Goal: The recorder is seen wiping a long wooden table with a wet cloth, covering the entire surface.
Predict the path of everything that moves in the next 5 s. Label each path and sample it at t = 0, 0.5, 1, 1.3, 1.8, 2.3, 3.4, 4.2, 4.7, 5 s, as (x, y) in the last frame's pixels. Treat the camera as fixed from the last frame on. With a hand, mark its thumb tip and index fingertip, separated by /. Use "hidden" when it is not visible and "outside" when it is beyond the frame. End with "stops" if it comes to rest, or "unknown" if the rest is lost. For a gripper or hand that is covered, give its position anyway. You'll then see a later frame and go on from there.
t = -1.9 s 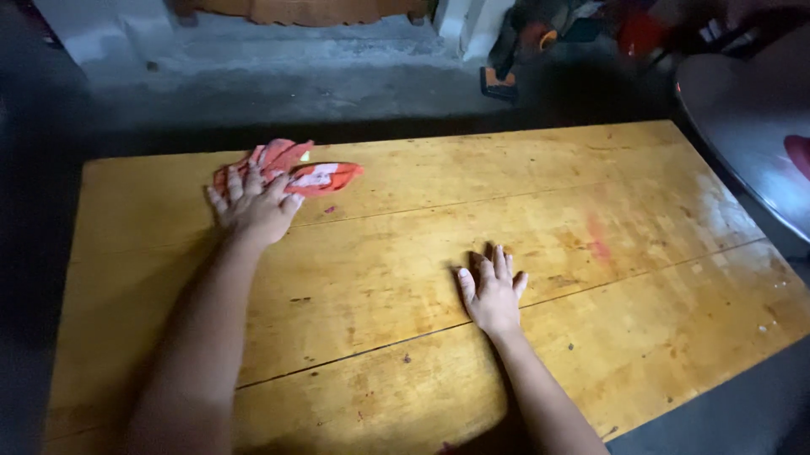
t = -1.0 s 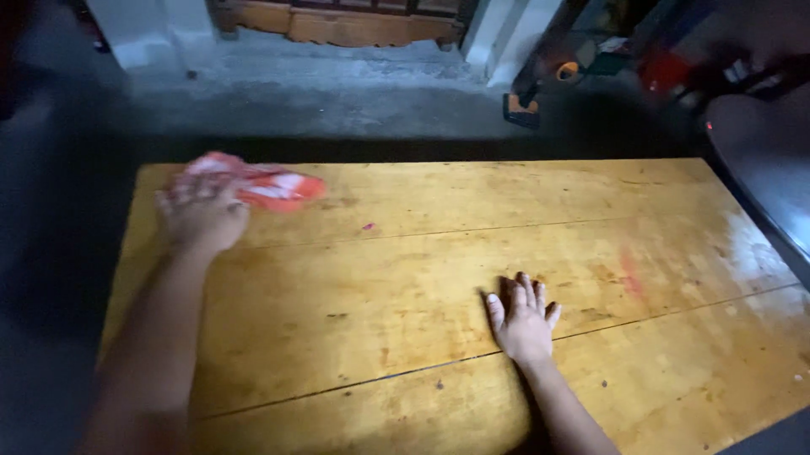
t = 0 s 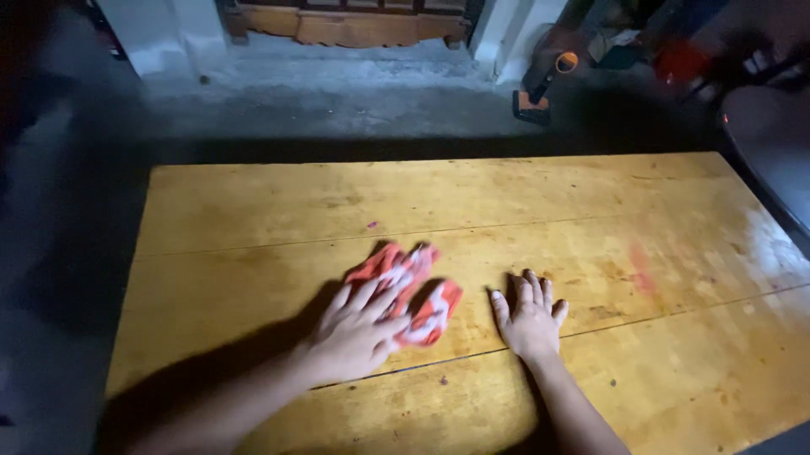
red and white striped cloth: (405, 291) (383, 202) (361, 319) (339, 384) outside (424, 375) (376, 334) (385, 400) (369, 339) outside
left hand: (391, 345)/(404, 320) (390, 219)/(381, 192) (354, 358)/(350, 353) (344, 337)/(350, 325) (371, 413)/(370, 387) (323, 349)/(299, 340) (387, 358)/(386, 320) (384, 440)/(391, 384) (361, 398)/(366, 352) outside
right hand: (494, 295)/(522, 274) (492, 295)/(520, 273) (468, 312)/(484, 290) (376, 389)/(377, 343) (413, 407)/(397, 377) (524, 301)/(532, 301) (393, 367)/(402, 317) (397, 453)/(406, 384) (393, 392)/(396, 340) outside

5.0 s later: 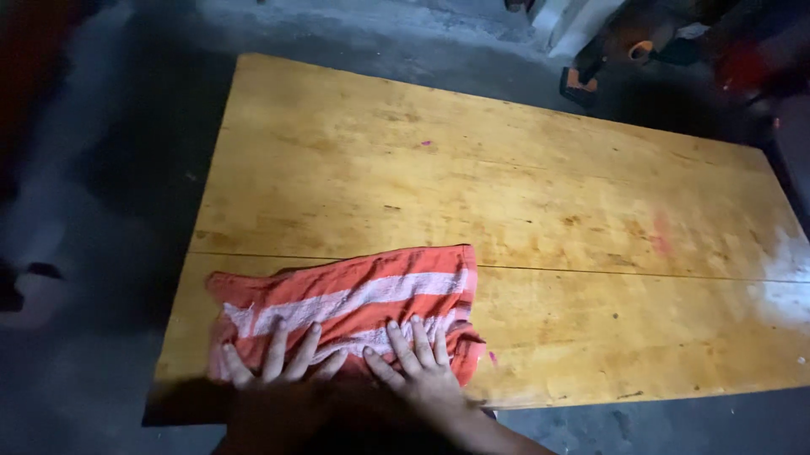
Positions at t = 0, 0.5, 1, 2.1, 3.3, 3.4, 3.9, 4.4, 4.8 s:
red and white striped cloth: (348, 316) (305, 221) (275, 298) (301, 251) (343, 221) (341, 226) (343, 184) (262, 76) (376, 103)
left hand: (337, 350)/(342, 339) (293, 238)/(293, 205) (277, 337)/(277, 309) (299, 314)/(299, 268) (316, 234)/(301, 192) (320, 229)/(297, 191) (366, 204)/(363, 164) (293, 67)/(271, 45) (417, 122)/(403, 91)
right hand: (386, 375)/(367, 347) (312, 263)/(315, 216) (336, 343)/(305, 326) (347, 319)/(339, 270) (359, 271)/(357, 232) (372, 243)/(376, 214) (445, 196)/(463, 184) stops

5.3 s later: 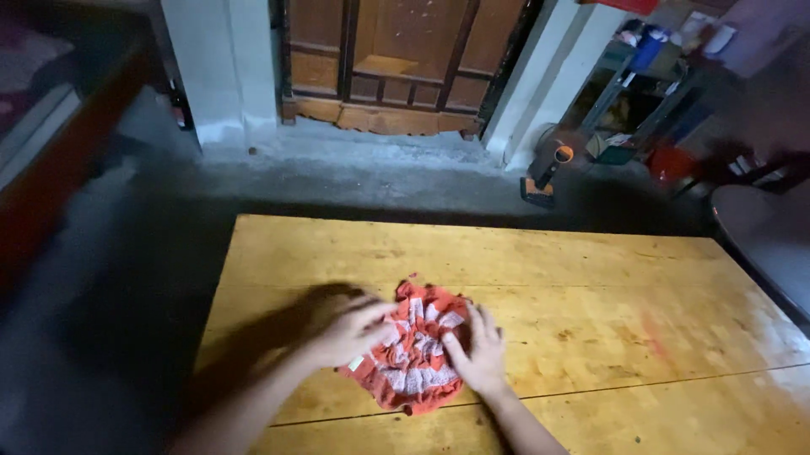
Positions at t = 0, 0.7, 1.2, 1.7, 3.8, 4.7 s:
red and white striped cloth: (411, 349) (342, 271) (411, 349) (366, 350) (286, 357) (252, 417)
left hand: (391, 332)/(394, 307) (295, 298)/(279, 269) (301, 310)/(279, 271) (301, 309)/(280, 275) outside (270, 444)/(263, 373)
right hand: (445, 336)/(469, 303) (325, 270)/(330, 244) (399, 365)/(408, 331) (349, 382)/(350, 331) (268, 369)/(274, 315) (380, 416)/(386, 380)

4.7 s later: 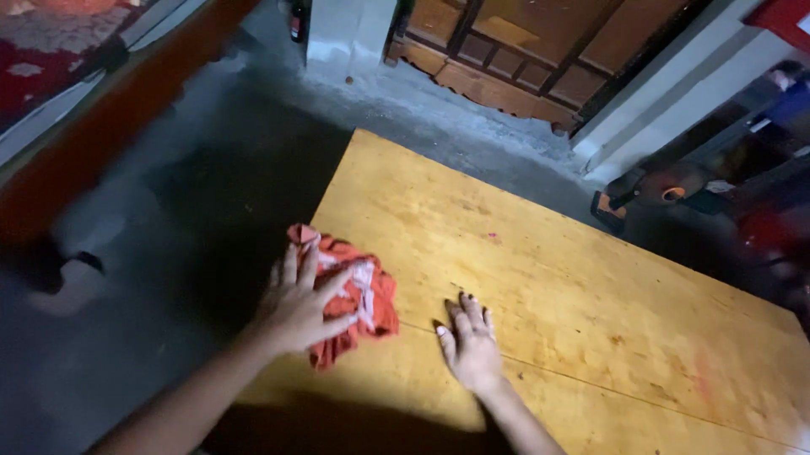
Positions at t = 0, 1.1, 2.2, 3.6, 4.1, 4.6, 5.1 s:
red and white striped cloth: (342, 293) (342, 208) (374, 328) (440, 213) (511, 211) (512, 237) (546, 285)
left hand: (352, 320)/(358, 261) (332, 225)/(342, 207) (355, 366)/(349, 314) (394, 278)/(377, 237) (390, 279)/(378, 239) (391, 276)/(378, 234) (372, 267)/(354, 232)
right hand: (440, 329)/(451, 302) (443, 327)/(458, 297) (349, 352)/(350, 306) (403, 213)/(433, 181) (498, 202)/(504, 189) (492, 240)/(500, 226) (528, 288)/(544, 267)

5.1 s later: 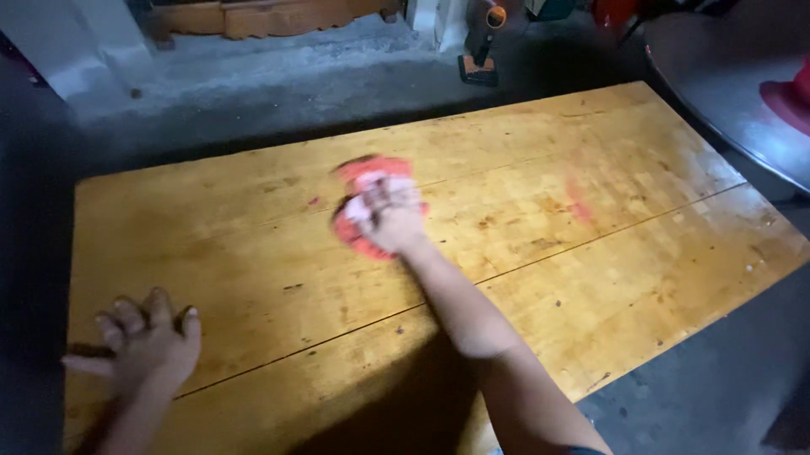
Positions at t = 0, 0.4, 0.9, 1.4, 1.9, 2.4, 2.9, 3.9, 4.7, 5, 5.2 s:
red and white striped cloth: (377, 205) (398, 253) (484, 210) (464, 291) (532, 252) (585, 351) (658, 306) (692, 331) (736, 275) (722, 314) (675, 376)
left hand: (190, 307)/(150, 286) (383, 269)/(357, 235) (423, 270)/(402, 231) (414, 268)/(400, 230) (474, 286)/(457, 250) (566, 381)/(555, 317) (572, 387)/(566, 325) (606, 434)/(623, 366) (600, 447)/(619, 375) (607, 450)/(626, 377) outside/(625, 383)
right hand: (359, 220)/(367, 189) (379, 281)/(381, 240) (451, 220)/(475, 187) (465, 339)/(463, 286) (500, 275)/(515, 231) (586, 375)/(592, 336) (631, 322)/(667, 304) (700, 335)/(712, 326) (743, 273)/(778, 266) (713, 317)/(750, 311) (660, 389)/(705, 376)

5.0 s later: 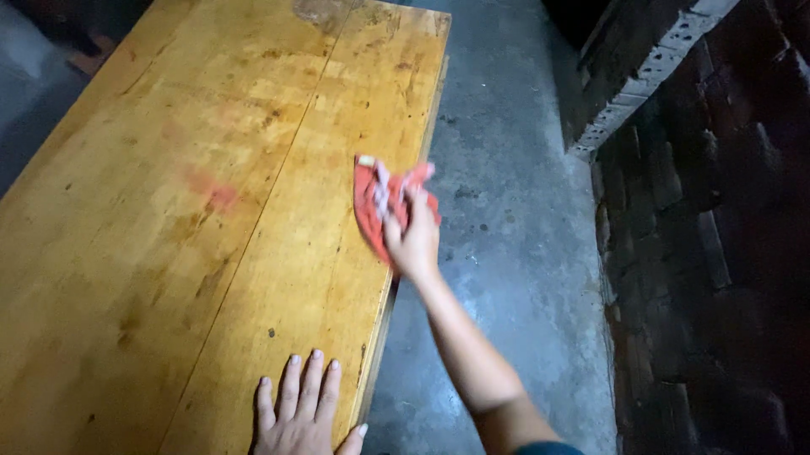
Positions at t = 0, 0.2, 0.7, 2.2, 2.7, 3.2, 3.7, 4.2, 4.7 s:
red and white striped cloth: (392, 209) (366, 321) (410, 192) (438, 179) (373, 236) (305, 376) (237, 298) outside (173, 387)
left hand: (360, 429)/(331, 359) (364, 432)/(333, 365) (371, 426)/(338, 358) (372, 430)/(340, 366) (299, 353)/(291, 326) (338, 435)/(308, 367) (246, 311)/(202, 276) outside (177, 420)/(152, 380)
right hand: (389, 216)/(408, 187) (362, 343)/(388, 298) (421, 173)/(416, 162) (433, 173)/(428, 164) (336, 252)/(338, 217) (318, 443)/(295, 418) (241, 323)/(214, 297) outside (191, 395)/(161, 363)

